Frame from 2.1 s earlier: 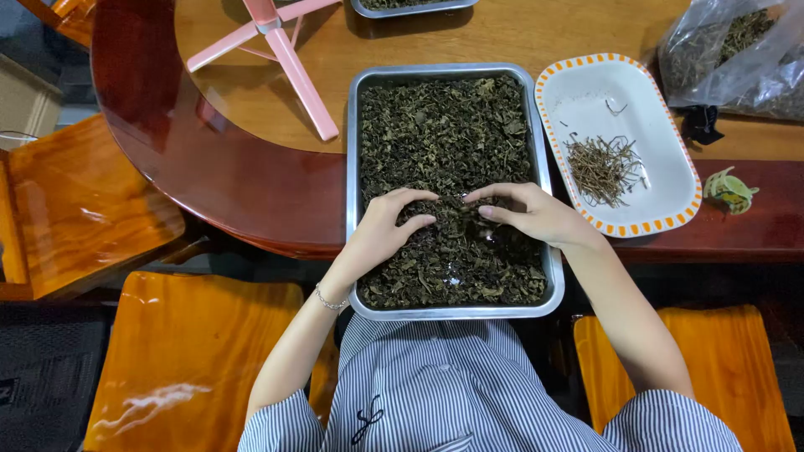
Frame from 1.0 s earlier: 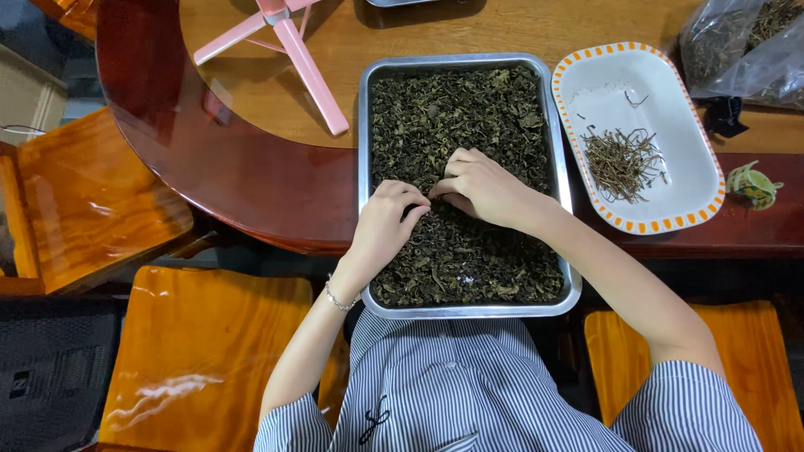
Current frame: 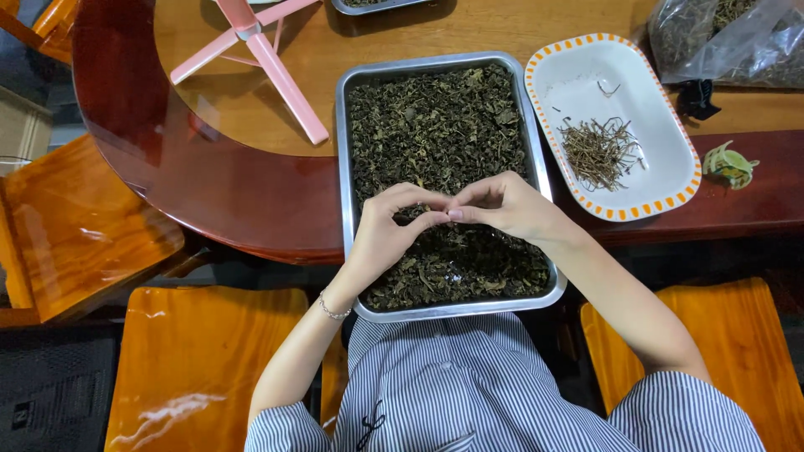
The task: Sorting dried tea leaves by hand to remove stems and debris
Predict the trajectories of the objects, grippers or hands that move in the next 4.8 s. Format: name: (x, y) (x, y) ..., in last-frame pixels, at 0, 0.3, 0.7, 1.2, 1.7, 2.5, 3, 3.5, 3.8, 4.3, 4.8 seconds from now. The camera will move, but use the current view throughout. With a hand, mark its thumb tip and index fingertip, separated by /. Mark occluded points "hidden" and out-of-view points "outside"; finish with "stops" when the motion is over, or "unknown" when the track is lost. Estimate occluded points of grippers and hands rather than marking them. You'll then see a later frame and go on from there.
small tea stem: (448, 210) (449, 211) (445, 208) (481, 202) hidden hidden hidden hidden hidden hidden hidden
left hand: (452, 216)/(453, 204) (445, 211)/(447, 209) (439, 203)/(439, 202) (421, 214)/(424, 188) (424, 250)/(421, 225) (433, 300)/(427, 238) (409, 236)/(428, 211) (387, 296)/(415, 221) (402, 239)/(417, 214) (427, 245)/(429, 230) (410, 229)/(423, 215)
right hand: (447, 217)/(444, 214) (449, 218)/(446, 214) (449, 214)/(445, 210) (490, 202)/(488, 202) (525, 191)/(526, 190) (464, 232)/(469, 230) (477, 269)/(458, 235) (450, 298)/(425, 256) (449, 237)/(440, 221) (485, 209)/(469, 203) (438, 264)/(430, 241)

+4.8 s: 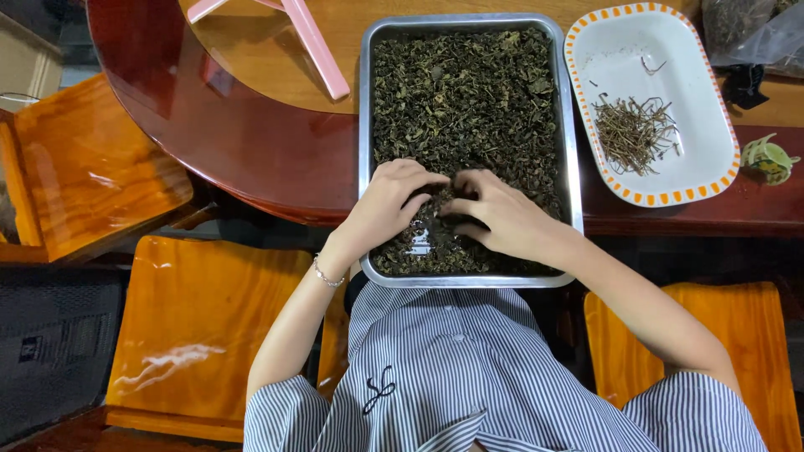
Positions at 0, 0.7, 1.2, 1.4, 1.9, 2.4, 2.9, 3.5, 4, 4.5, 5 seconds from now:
left hand: (429, 196)/(444, 183) (426, 189)/(429, 181) (429, 200)/(432, 192) (423, 200)/(428, 185) (429, 205)/(425, 175) (467, 242)/(473, 203) (428, 129)/(432, 115) (454, 102)/(465, 80) (443, 156)/(456, 148) (429, 139)/(445, 138) (438, 183)/(443, 135)
right hand: (454, 235)/(448, 211) (455, 233)/(449, 233) (450, 208)/(456, 202) (450, 211)/(458, 201) (507, 186)/(500, 186) (619, 118)/(633, 91) (464, 118)/(464, 109) (453, 139)/(462, 134) (623, 117)/(618, 106) (591, 128)/(584, 119) (491, 166)/(489, 148)

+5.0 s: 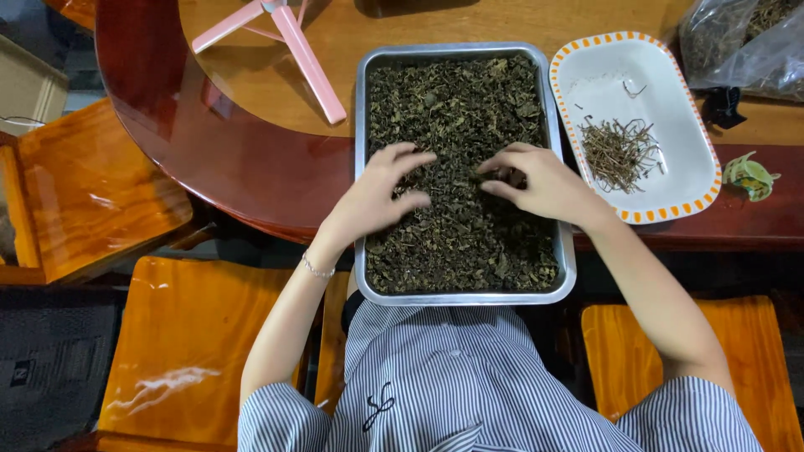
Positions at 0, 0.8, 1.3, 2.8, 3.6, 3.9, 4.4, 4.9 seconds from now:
handful of dried tea leaves: hidden (457, 179) (456, 187) (446, 194) (424, 192) (431, 194) stops
left hand: (430, 202)/(435, 156) (445, 199)/(442, 155) (439, 207)/(431, 173) (417, 176)/(452, 167) (425, 174)/(438, 172) (424, 174)/(453, 169) (432, 187)/(455, 171) (428, 183)/(454, 172)
right hand: (481, 185)/(479, 168) (491, 184)/(481, 151) (496, 180)/(492, 162) (477, 177)/(463, 163) (438, 197)/(442, 195) (458, 194)/(459, 191) (467, 197)/(475, 192) (466, 201)/(461, 189)

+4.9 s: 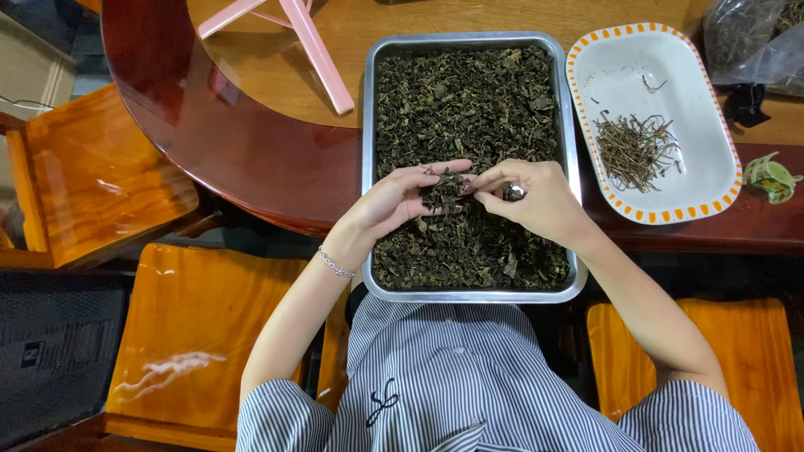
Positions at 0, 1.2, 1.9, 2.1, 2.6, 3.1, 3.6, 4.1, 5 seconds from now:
handful of dried tea leaves: (443, 191) (430, 177) (430, 178) (431, 180) hidden hidden hidden hidden hidden
handful of dried tea leaves: hidden hidden hidden hidden hidden (462, 182) (461, 189) (460, 190) (445, 193)
left hand: (437, 178)/(465, 168) (423, 172)/(450, 146) (423, 170)/(450, 148) (425, 169)/(453, 148) (441, 266)/(456, 188) (456, 209)/(458, 169) (456, 201)/(435, 178) (434, 206)/(434, 191) (457, 201)/(458, 192)
right hand: (476, 197)/(472, 185) (481, 190)/(481, 186) (450, 211)/(452, 208) (469, 196)/(467, 194) (501, 262)/(493, 185) (503, 194)/(493, 166) (509, 172)/(491, 164) (501, 178)/(483, 161) (473, 210)/(467, 199)

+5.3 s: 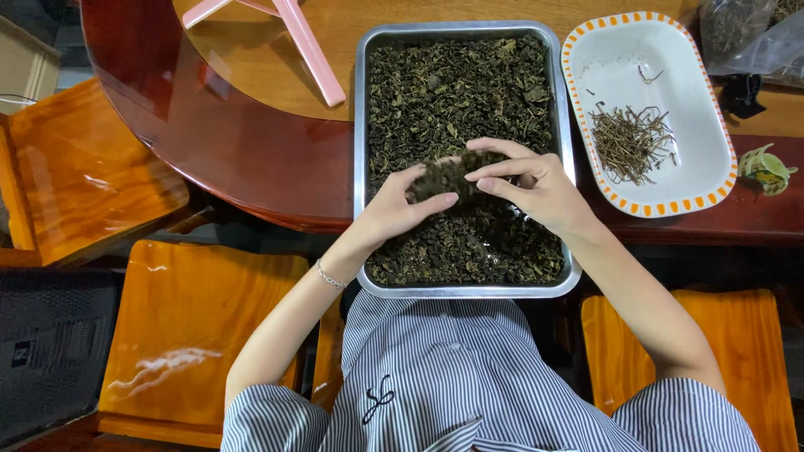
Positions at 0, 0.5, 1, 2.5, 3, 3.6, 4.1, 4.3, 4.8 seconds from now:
small tea stem: hidden hidden hidden hidden hidden (471, 207) (518, 182) (616, 141) hidden
left hand: (459, 200)/(455, 174) (474, 192)/(478, 178) (470, 192)/(472, 179) (458, 213)/(451, 188) (436, 204)/(441, 195) (472, 202)/(464, 204) (452, 217)/(451, 191) (441, 246)/(438, 214) (441, 221)/(434, 220)
right hand: (475, 184)/(468, 172) (477, 173)/(462, 169) (477, 179)/(477, 175) (565, 159)/(559, 154) (459, 214)/(465, 208) (476, 212)/(480, 208) (521, 179)/(526, 171) (622, 139)/(632, 139) (488, 206)/(487, 193)

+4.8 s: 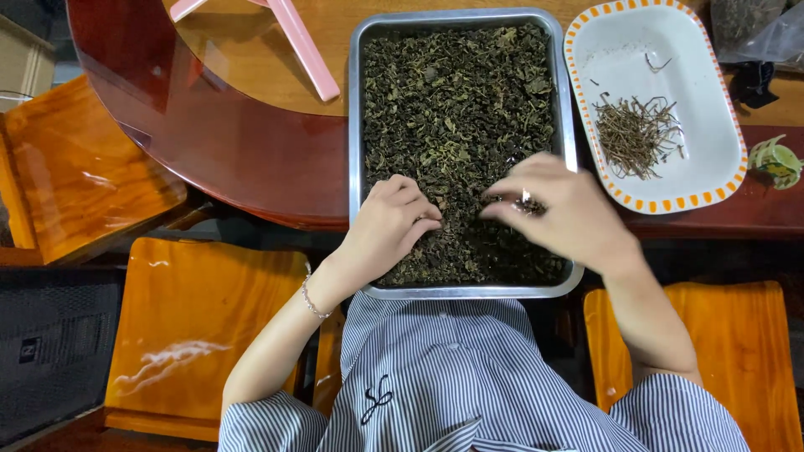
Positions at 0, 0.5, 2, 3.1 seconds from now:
left hand: (439, 221)/(433, 221) (447, 223)/(452, 202) (421, 205)/(429, 199) (429, 193)/(441, 181)
right hand: (488, 207)/(487, 194) (469, 203)/(470, 201) (534, 176)/(536, 178) (506, 192)/(504, 185)

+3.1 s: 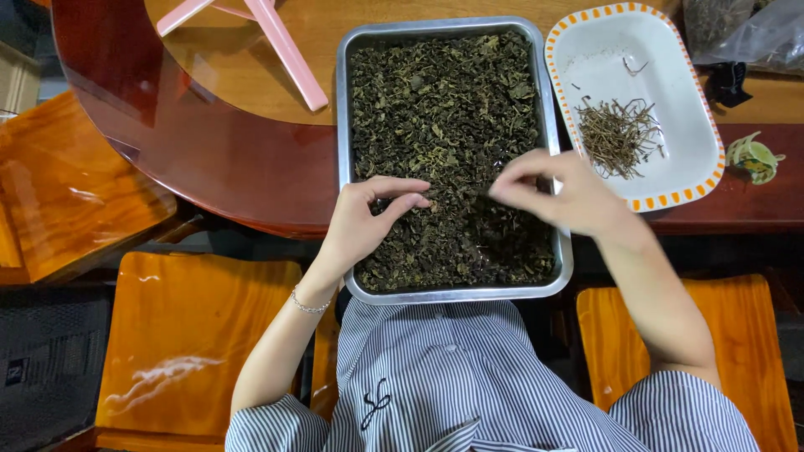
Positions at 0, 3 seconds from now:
right hand: (494, 194)/(491, 187) (507, 246)/(484, 190)

